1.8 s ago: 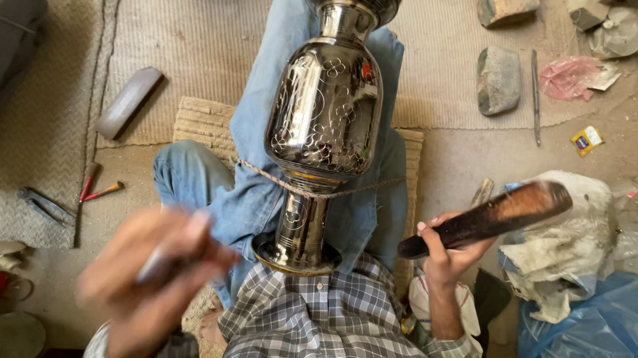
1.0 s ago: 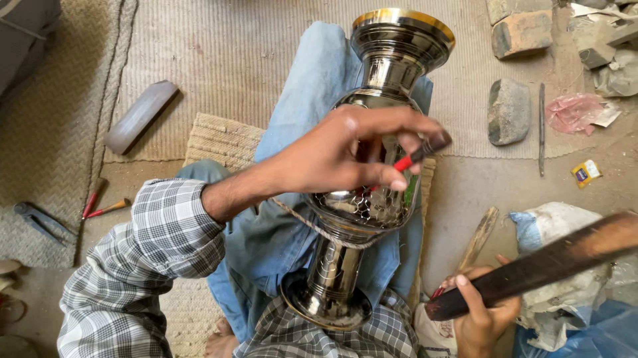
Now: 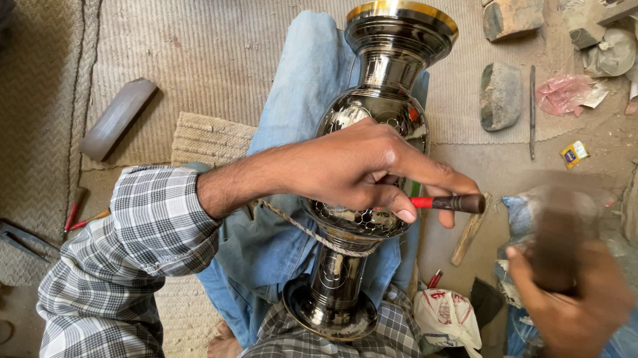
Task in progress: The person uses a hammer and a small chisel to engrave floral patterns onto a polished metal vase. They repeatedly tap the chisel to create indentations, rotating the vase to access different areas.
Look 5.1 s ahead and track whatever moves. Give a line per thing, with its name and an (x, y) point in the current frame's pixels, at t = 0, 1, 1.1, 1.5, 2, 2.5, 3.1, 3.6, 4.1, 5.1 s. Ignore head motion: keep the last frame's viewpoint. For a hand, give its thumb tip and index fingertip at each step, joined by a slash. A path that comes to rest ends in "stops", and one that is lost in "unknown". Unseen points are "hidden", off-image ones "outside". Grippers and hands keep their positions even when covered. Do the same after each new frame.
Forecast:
small red chisel with dark handle: (437, 203) (432, 240) (429, 228) (432, 199) (398, 166) (366, 168) (404, 168) (422, 180) (432, 190) (436, 237)
dark wooden mallet stick: (556, 237) (590, 317) (584, 292) (601, 194) (565, 101) (502, 95) (530, 121) (597, 242) (544, 197) (610, 282)
left hand: (415, 226)/(483, 189) (404, 245)/(479, 246) (406, 238)/(481, 232) (413, 208)/(469, 179) (390, 185)/(408, 133) (375, 185)/(366, 132) (403, 190)/(416, 133) (413, 208)/(451, 153) (420, 212)/(459, 166) (411, 244)/(480, 233)
right hand: (514, 256)/(556, 247) (520, 265)/(529, 266) (547, 252)/(525, 267) (544, 239)/(560, 231) (545, 191)/(550, 173) (566, 151)/(543, 81) (558, 181)/(569, 119) (586, 224)/(606, 229) (541, 232)/(575, 206) (543, 254)/(537, 248)

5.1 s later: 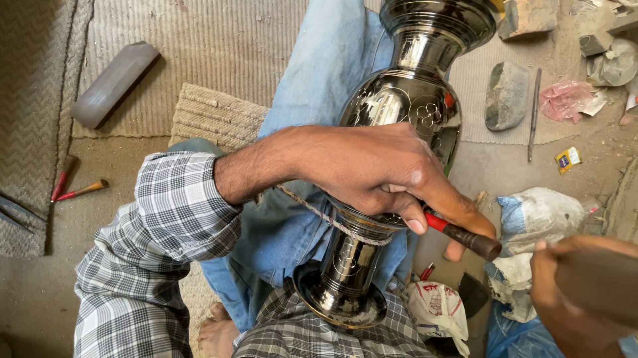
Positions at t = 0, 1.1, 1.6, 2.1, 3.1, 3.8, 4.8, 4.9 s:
small red chisel with dark handle: (451, 231) (382, 161) (360, 165) (413, 161) (451, 195) (454, 221) (400, 167) (384, 172)
dark wooden mallet stick: (600, 283) (618, 44) (484, 93) (543, 87) (557, 198) (613, 252) (523, 107) (583, 63)
left hand: (424, 237)/(496, 230) (393, 174)/(387, 129) (378, 179)/(357, 146) (410, 183)/(422, 124) (434, 208)/(489, 177) (427, 215)/(489, 209) (400, 178)/(404, 138) (390, 180)/(391, 149)
right hand: (537, 254)/(533, 248) (585, 149)/(598, 140) (548, 130)/(559, 122) (591, 149)/(600, 146) (544, 234)/(575, 211) (564, 242)/(579, 232) (589, 175)/(591, 165) (590, 170)/(592, 160)

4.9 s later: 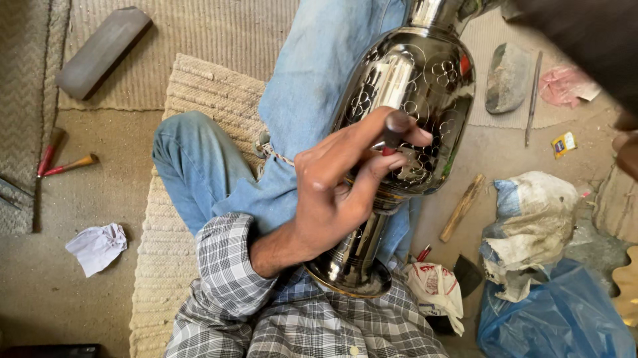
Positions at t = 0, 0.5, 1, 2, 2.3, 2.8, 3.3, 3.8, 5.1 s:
small red chisel with dark handle: (390, 142) (364, 152) (398, 145) (449, 160) (457, 186) (455, 222) (444, 154) (437, 167) hidden
dark wooden mallet stick: (583, 45) (471, 112) (483, 86) (619, 131) (562, 191) (604, 249) (595, 215) (623, 200) (435, 148)
left hand: (395, 151)/(398, 117) (378, 159)/(358, 138) (403, 154)/(395, 112) (438, 171)/(478, 137) (415, 168)/(490, 169) (411, 199)/(471, 209) (433, 176)/(468, 140) (421, 178)/(457, 147) (361, 178)/(345, 157)
right hand: (585, 153)/(587, 144) (560, 137)/(559, 128) (561, 151)/(558, 142) (566, 190)/(558, 180) (565, 226)/(575, 214) (550, 220)/(560, 229) (541, 213)/(547, 223) (582, 198)/(593, 204) (510, 129)/(540, 178)

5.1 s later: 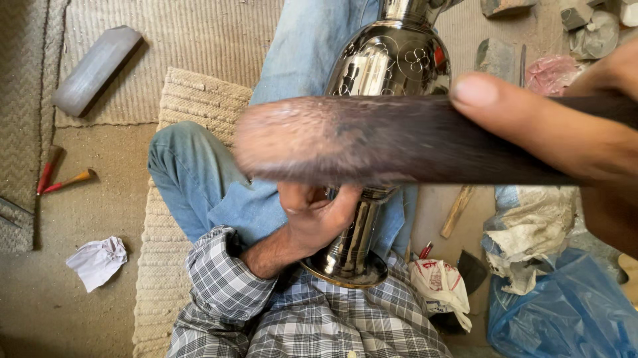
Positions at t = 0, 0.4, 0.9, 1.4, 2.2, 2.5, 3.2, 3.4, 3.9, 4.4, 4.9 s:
small red chisel with dark handle: hidden hidden hidden hidden hidden hidden hidden hidden (296, 197) (296, 233) (296, 274)
dark wooden mallet stick: (424, 141) (423, 140) (460, 132) (486, 183) (471, 174) (447, 187) (450, 206) (444, 200) (455, 192) (415, 218) (393, 241)
left hand: (356, 178)/(337, 157) (355, 177)/(342, 155) (372, 178)/(356, 144) (374, 174)/(402, 164) (356, 178)/(337, 148) (358, 184)/(341, 156) (360, 193)/(353, 177) (367, 194)/(362, 177) (333, 203)/(322, 188) unknown
right hand: (493, 116)/(529, 162) (516, 107)/(538, 155) (536, 191)/(550, 165) (532, 195)/(530, 151) (557, 196)/(541, 148) (533, 204)/(544, 162) (510, 162)/(530, 125) (501, 191)/(556, 171) (537, 201)/(522, 162) (404, 220)/(414, 207) (396, 245)/(397, 218)

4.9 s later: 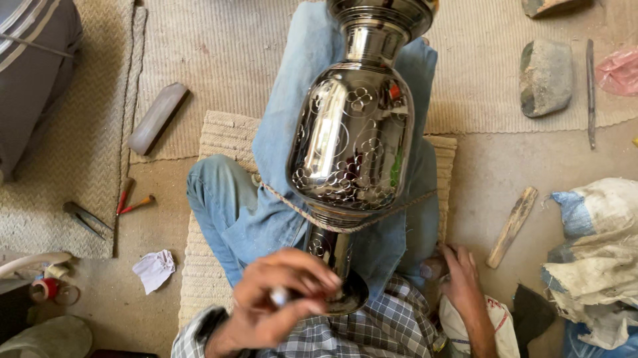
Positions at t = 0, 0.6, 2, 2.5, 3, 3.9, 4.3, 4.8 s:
small red chisel with dark handle: (291, 295) (265, 248) (293, 284) (277, 240) (284, 261) (291, 262) (265, 228) (263, 230)
left hand: (317, 303)/(311, 292) (284, 251)/(266, 237) (308, 291)/(299, 276) (288, 249)/(275, 229) (297, 275)/(288, 253) (300, 274)/(291, 253) (275, 235)/(261, 210) (271, 234)/(258, 209)
right hand: (441, 272)/(441, 241) (367, 304)/(364, 294) (371, 285)/(373, 288) (360, 293)/(360, 290) (360, 285)/(363, 283) (351, 274)/(354, 274) (347, 275)/(348, 272) (344, 279)/(343, 275)

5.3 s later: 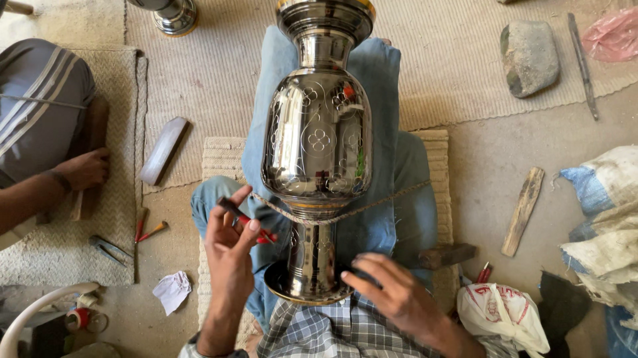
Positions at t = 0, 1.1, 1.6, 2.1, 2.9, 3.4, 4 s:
small red chisel with dark handle: (245, 221) (242, 162) (372, 166) (380, 177) (375, 178) (356, 172) (356, 180)
dark wooden mallet stick: (447, 256) (478, 240) (485, 215) (513, 215) (448, 191) (485, 162) (469, 186)
left hand: (257, 224)/(246, 204) (254, 171)/(246, 146) (365, 175)/(395, 141) (358, 192)/(408, 157) (360, 188)/(399, 155) (333, 177)/(365, 157) (337, 183)/(363, 160)
right hand: (364, 281)/(351, 271) (451, 251)/(470, 229) (425, 248)/(449, 218) (447, 252)/(494, 224) (465, 220)/(504, 200) (485, 214)/(536, 178) (483, 225)/(508, 184)

